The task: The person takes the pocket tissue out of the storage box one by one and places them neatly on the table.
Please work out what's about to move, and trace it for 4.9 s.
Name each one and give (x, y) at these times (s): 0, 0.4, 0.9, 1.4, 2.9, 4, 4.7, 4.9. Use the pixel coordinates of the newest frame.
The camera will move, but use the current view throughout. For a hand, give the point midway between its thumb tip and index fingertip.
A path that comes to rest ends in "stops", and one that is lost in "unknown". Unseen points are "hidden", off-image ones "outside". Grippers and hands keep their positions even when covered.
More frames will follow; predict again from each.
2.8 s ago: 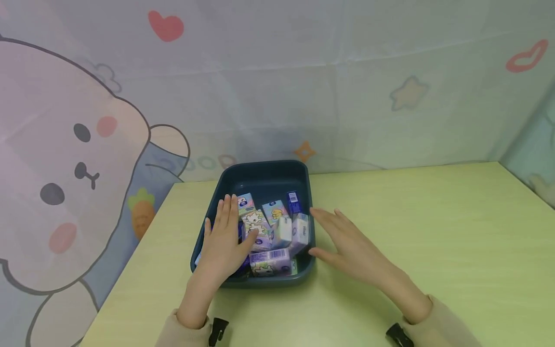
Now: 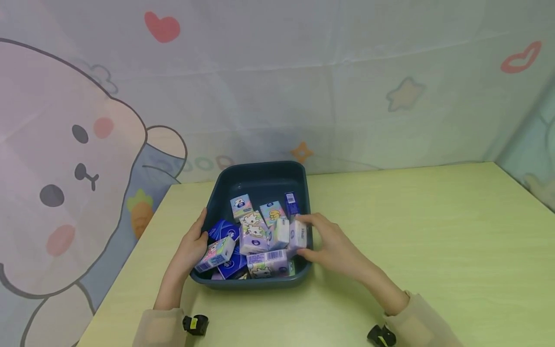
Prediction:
purple and white cartoon tissue pack: (297, 235) (299, 233) (305, 220) (316, 208) (330, 206) (330, 212) (326, 211) (329, 205)
right hand: (295, 230) (299, 227) (306, 214) (312, 197) (326, 193) stops

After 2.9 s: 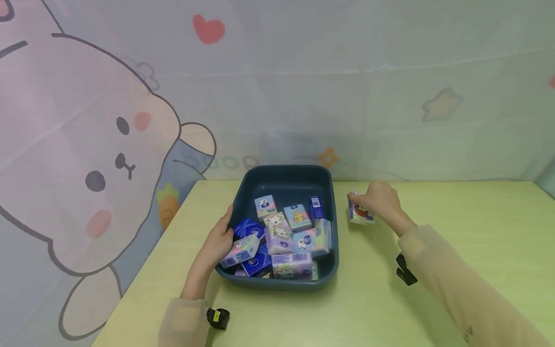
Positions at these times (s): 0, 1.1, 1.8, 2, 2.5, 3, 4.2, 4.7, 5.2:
right hand: (352, 199) (351, 204) (348, 204) (349, 200) (349, 195) (322, 211) (308, 235) (309, 237) (312, 238)

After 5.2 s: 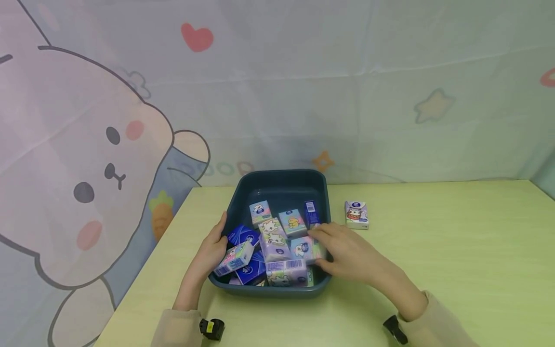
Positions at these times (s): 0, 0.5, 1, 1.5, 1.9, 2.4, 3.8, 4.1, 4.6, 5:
light blue cartoon tissue pack: (307, 248) (315, 239) (328, 224) (342, 217) (376, 199) (391, 198) (378, 212) stops
right hand: (308, 243) (319, 233) (334, 220) (345, 215) (375, 203) (386, 207) (369, 214) (372, 217) stops

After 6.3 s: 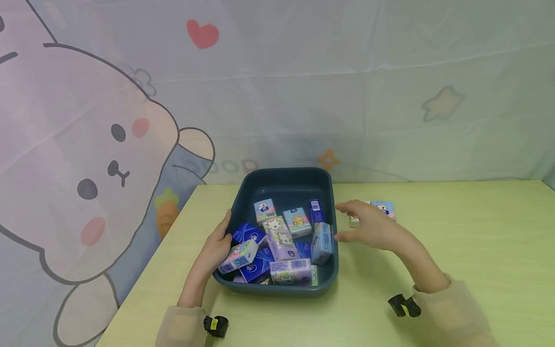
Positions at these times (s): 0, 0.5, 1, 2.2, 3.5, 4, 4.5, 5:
light blue cartoon tissue pack: (322, 243) (322, 243) (320, 242) (318, 246) (320, 244) (325, 235) (337, 232) (351, 227)
right hand: (330, 218) (317, 229) (314, 234) (312, 238) (316, 237) (324, 227) (335, 228) (349, 222)

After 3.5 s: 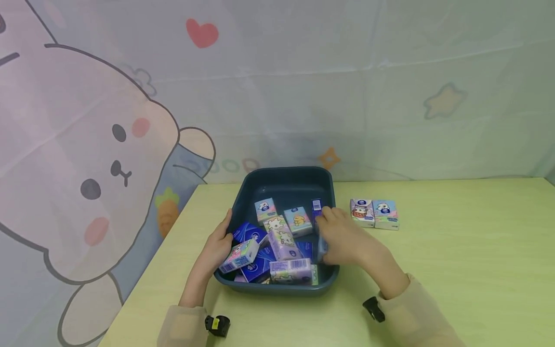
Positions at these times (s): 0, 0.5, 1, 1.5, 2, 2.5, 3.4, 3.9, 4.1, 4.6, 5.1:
light blue cartoon tissue pack: (322, 243) (327, 235) (339, 231) (353, 226) (364, 222) (388, 216) (411, 213) stops
right hand: (317, 236) (325, 226) (337, 227) (351, 221) (359, 220) (382, 214) (401, 210) stops

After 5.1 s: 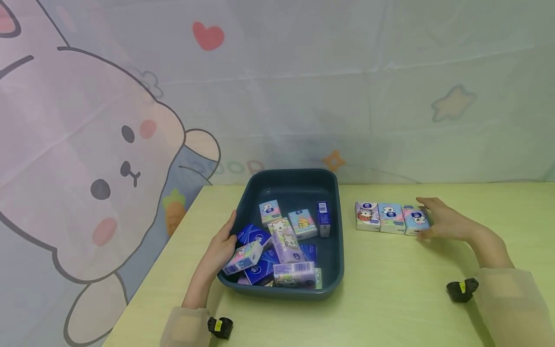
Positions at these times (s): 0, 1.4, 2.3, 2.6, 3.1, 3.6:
right hand: (405, 214) (350, 198) (316, 209) stops

